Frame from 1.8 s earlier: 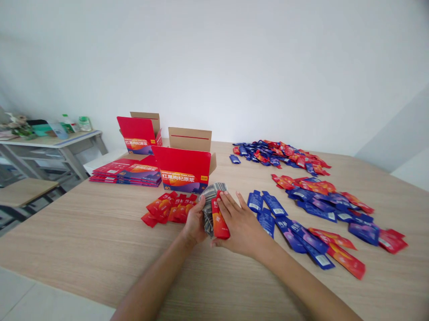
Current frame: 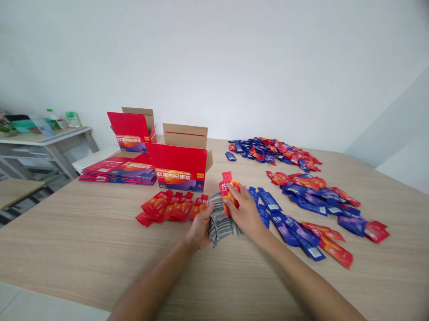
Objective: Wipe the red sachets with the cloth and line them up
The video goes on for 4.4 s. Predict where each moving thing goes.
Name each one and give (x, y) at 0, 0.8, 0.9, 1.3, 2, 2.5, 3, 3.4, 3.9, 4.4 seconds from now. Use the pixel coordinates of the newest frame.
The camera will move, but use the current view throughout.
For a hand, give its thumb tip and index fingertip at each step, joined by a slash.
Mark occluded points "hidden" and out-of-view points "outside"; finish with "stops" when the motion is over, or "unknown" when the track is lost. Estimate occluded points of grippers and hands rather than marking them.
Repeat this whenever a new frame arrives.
gray striped cloth: (221, 223) (212, 216) (211, 216) (212, 210) (214, 207) (215, 206) (215, 206) (216, 208) (208, 213) (244, 256)
red sachet: (229, 193) (217, 190) (212, 191) (205, 196) (234, 183) (236, 182) (235, 182) (231, 185) (219, 208) (217, 198)
left hand: (214, 201)/(229, 202) (211, 200)/(223, 196) (207, 198)/(219, 195) (187, 194)/(214, 191) (205, 198)/(215, 193) (209, 200)/(217, 195) (209, 200)/(215, 193) (211, 202)/(217, 195) (206, 198)/(219, 197) (238, 229)/(251, 235)
right hand: (225, 199)/(223, 185) (220, 208)/(219, 189) (217, 212)/(216, 192) (217, 219)/(212, 200) (248, 186)/(239, 183) (248, 184)/(241, 181) (249, 185)/(242, 182) (240, 194)/(233, 185) (233, 223)/(216, 210) (229, 203)/(221, 197)

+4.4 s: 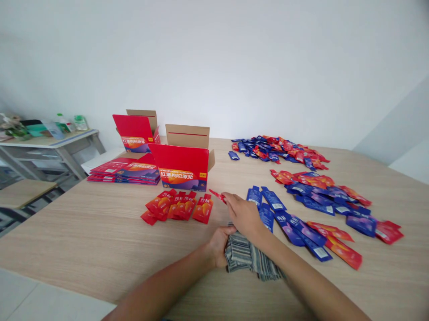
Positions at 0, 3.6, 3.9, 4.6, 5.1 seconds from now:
gray striped cloth: (247, 255) (228, 219) (230, 217) (215, 215) (211, 214)
red sachet: (219, 197) (202, 205) stops
red sachet: (345, 252) hidden (277, 199) (219, 205) (216, 214)
left hand: (241, 228)/(253, 234) (218, 204)/(227, 207) (219, 204)/(230, 205) (209, 196)/(221, 196) (203, 194)/(218, 192)

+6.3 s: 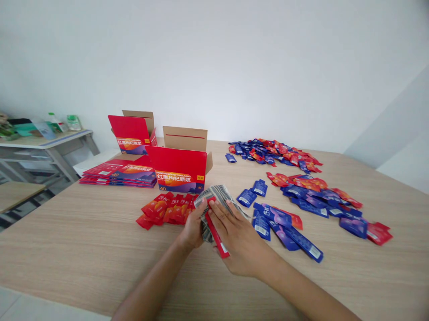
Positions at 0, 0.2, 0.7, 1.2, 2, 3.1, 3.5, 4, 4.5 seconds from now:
gray striped cloth: (210, 212) (210, 217) (209, 204) (208, 209) (219, 224) (221, 222) (232, 227) (220, 229) (219, 229)
red sachet: (217, 232) (224, 220) (227, 231) (219, 224) (229, 202) (235, 200) (245, 195) (219, 207) (224, 205)
left hand: (207, 201)/(220, 202) (208, 199)/(223, 199) (202, 195)/(220, 197) (203, 198)/(220, 197) (218, 207)/(230, 206) (216, 204)/(230, 201) (220, 209)/(236, 213) (214, 204)/(228, 204) (212, 203)/(231, 205)
right hand: (215, 250)/(207, 213) (220, 237)/(214, 205) (222, 252)/(211, 217) (208, 244)/(211, 207) (226, 208)/(221, 192) (232, 202)/(227, 193) (241, 191)/(251, 175) (222, 213)/(217, 201) (225, 208)/(225, 190)

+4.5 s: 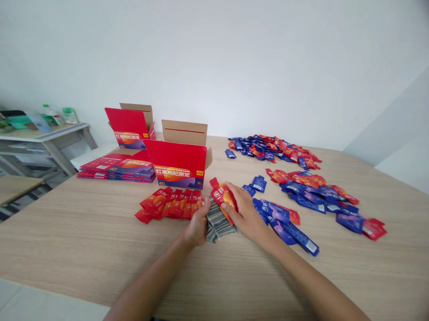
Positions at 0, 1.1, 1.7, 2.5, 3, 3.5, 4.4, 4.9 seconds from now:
gray striped cloth: (217, 223) (215, 225) (211, 217) (210, 214) (213, 217) (212, 216) stops
red sachet: (223, 200) (219, 205) (219, 217) (222, 217) (227, 217) (224, 215) (228, 208) (227, 209)
left hand: (211, 197)/(230, 200) (208, 197)/(225, 196) (203, 194)/(224, 195) (205, 193)/(223, 193) (212, 197)/(224, 194) (210, 196)/(227, 197) (211, 199)/(228, 196) (208, 195)/(226, 194)
right hand: (224, 203)/(224, 185) (221, 212)/(218, 192) (213, 237)/(210, 200) (216, 220)/(212, 198) (225, 204)/(216, 195) (220, 208)/(216, 193) (225, 202)/(220, 199) (223, 204)/(218, 196)

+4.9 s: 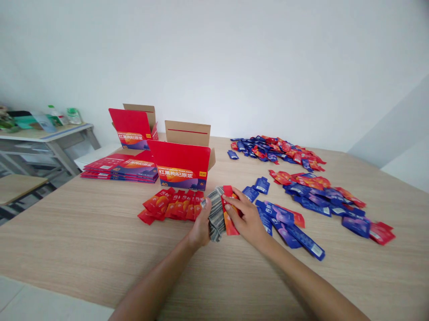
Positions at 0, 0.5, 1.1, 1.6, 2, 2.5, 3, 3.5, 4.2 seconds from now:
gray striped cloth: (215, 215) (216, 217) (226, 220) (225, 218) (235, 227) (219, 216) (236, 230) (213, 202) (221, 198)
red sachet: (231, 211) (234, 215) (241, 203) (240, 199) (250, 193) (237, 205) (252, 202) (224, 216) (216, 228)
left hand: (212, 197)/(229, 196) (209, 197)/(224, 194) (217, 200)/(234, 198) (217, 201)/(232, 199) (225, 207)/(242, 210) (211, 198)/(228, 196) (221, 204)/(241, 210) (207, 195)/(225, 198) (205, 196)/(220, 202)
right hand: (227, 205)/(221, 197) (229, 206)/(219, 201) (238, 195)/(232, 189) (234, 198)/(232, 186) (243, 191)/(245, 178) (232, 200)/(227, 190) (244, 202)/(249, 195) (228, 224)/(223, 228) (221, 242)/(215, 228)

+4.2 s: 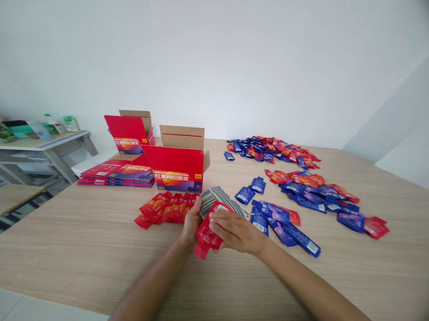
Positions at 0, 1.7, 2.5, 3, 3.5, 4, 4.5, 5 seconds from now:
gray striped cloth: (216, 200) hidden (219, 217) (220, 217) (220, 216) (218, 212) (219, 212) (221, 222)
red sachet: (211, 229) (220, 219) (235, 195) (239, 192) (241, 190) (243, 190) (246, 191) (234, 204)
right hand: (216, 243)/(210, 230) (230, 216)/(217, 210) (237, 189)/(234, 199) (244, 184)/(237, 190) (250, 181)/(241, 187) (256, 180)/(238, 182) (257, 182)/(241, 180) (226, 201)/(230, 182)

